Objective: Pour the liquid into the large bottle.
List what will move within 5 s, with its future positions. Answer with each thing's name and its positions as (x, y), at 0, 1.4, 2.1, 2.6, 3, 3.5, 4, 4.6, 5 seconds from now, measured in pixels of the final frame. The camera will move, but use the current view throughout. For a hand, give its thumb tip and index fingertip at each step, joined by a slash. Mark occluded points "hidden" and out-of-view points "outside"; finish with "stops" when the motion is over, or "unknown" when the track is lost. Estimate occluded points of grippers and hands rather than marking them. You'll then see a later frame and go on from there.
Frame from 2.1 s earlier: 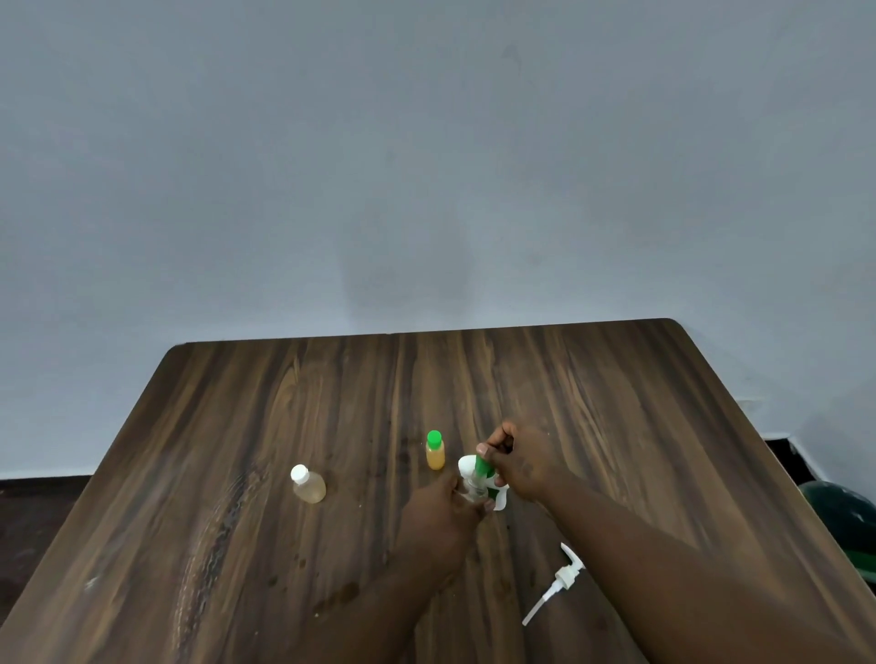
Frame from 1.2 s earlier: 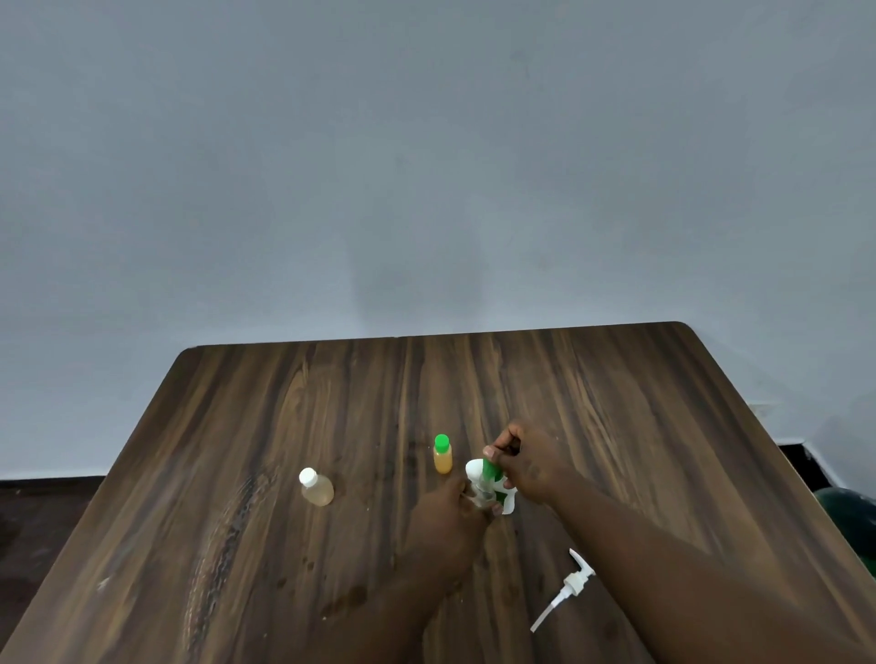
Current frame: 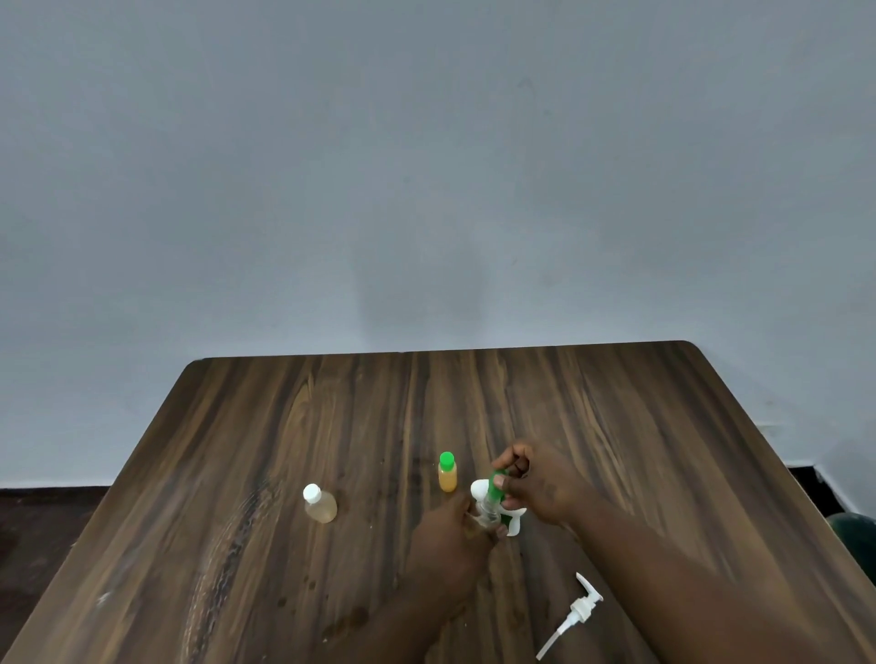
left hand: (503, 521)/(491, 508) (501, 523)/(492, 510) (504, 523)/(493, 510) (500, 521)/(486, 513) (501, 522)/(488, 514) (502, 521)/(490, 515) (508, 521)/(493, 510) (510, 521)/(496, 491) (504, 521)/(494, 494)
right hand: (500, 483)/(501, 475) (501, 483)/(509, 479) (501, 479)/(508, 477) (503, 480)/(510, 476) (505, 478)/(511, 475) (508, 481)/(514, 478) (480, 453)/(492, 477) (495, 447)/(468, 473) (485, 454)/(468, 484)

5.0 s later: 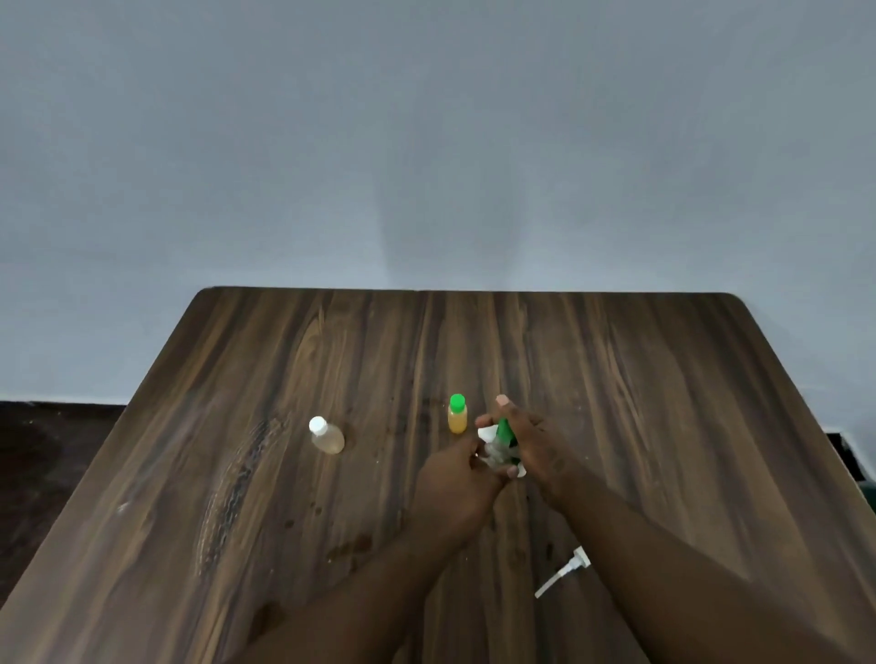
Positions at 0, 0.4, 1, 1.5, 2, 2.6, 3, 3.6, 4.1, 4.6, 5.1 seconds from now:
left hand: (513, 467)/(505, 440) (515, 465)/(502, 442) (520, 462)/(500, 451) (518, 465)/(501, 435) (521, 458)/(507, 427) (522, 462)/(505, 428) (522, 454)/(507, 434) (515, 459)/(502, 441) (516, 457)/(503, 447) (518, 441)/(511, 437) (519, 446)/(506, 438)
right hand: (499, 399)/(478, 427) (502, 399)/(484, 427) (498, 383)/(488, 406) (474, 382)/(469, 409) (487, 375)/(474, 395) (495, 381)/(478, 391) (497, 376)/(483, 384) (491, 373)/(482, 386) (490, 378)/(481, 388) (488, 375)/(477, 384) (485, 373)/(475, 382)

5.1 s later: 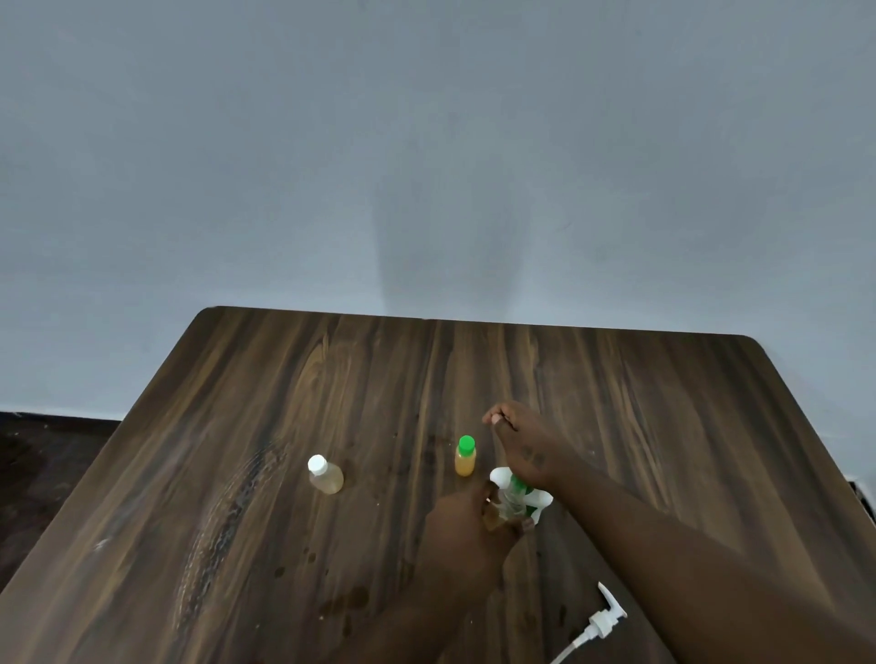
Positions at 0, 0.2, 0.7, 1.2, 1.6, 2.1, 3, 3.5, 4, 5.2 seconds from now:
left hand: (538, 506)/(522, 493) (534, 513)/(516, 495) (533, 513)/(515, 498) (536, 509)/(513, 493) (534, 508)/(514, 491) (535, 510)/(515, 493) (532, 514)/(513, 494) stops

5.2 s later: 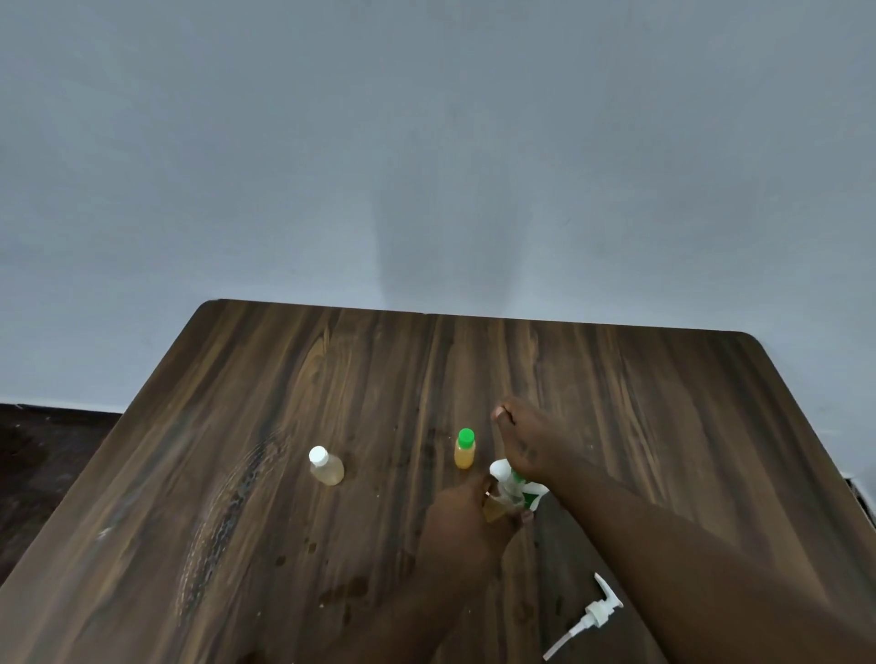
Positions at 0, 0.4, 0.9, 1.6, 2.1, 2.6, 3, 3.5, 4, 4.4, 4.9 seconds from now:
left hand: (530, 505)/(510, 491) (530, 508)/(514, 490) (533, 502)/(507, 492) (532, 505)/(512, 494) (531, 506)/(511, 487) (529, 506)/(505, 492) (521, 512)/(511, 491) (520, 520)/(503, 495) (533, 522)/(506, 498) (530, 525)/(513, 502) (527, 517)/(500, 517)
right hand: (500, 407)/(499, 424) (499, 404)/(497, 422) (504, 407)/(503, 427) (501, 405)/(501, 424) (505, 408)/(507, 429) (508, 407)/(508, 429) (521, 432)/(523, 453) (532, 454)/(533, 452) (530, 461)/(529, 461) (527, 462)/(531, 458) (523, 465)/(524, 463)

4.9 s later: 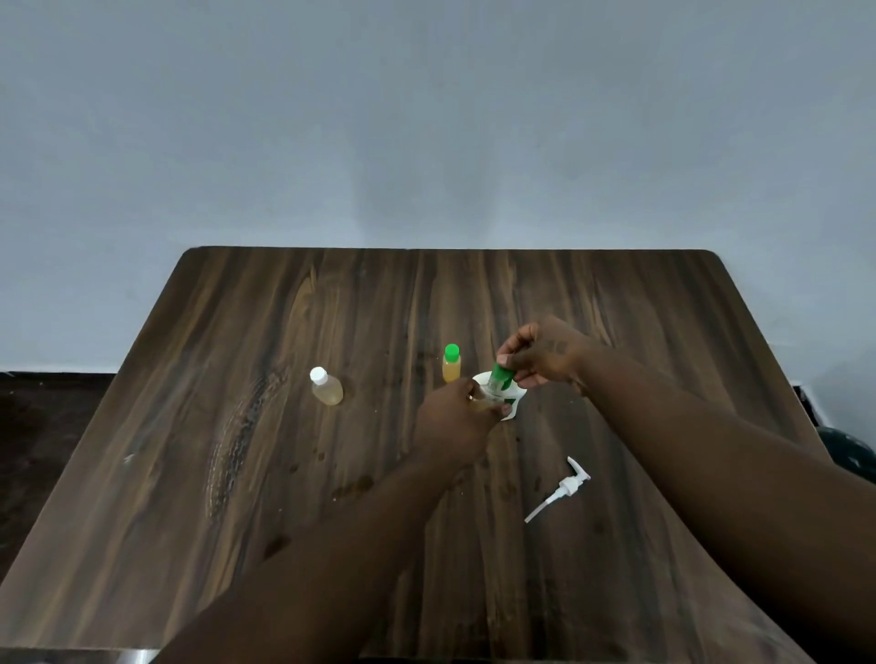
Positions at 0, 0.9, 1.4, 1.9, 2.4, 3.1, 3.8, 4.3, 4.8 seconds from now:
left hand: (506, 404)/(484, 406) (506, 408)/(483, 406) (506, 409)/(490, 397) (505, 407)/(487, 393) stops

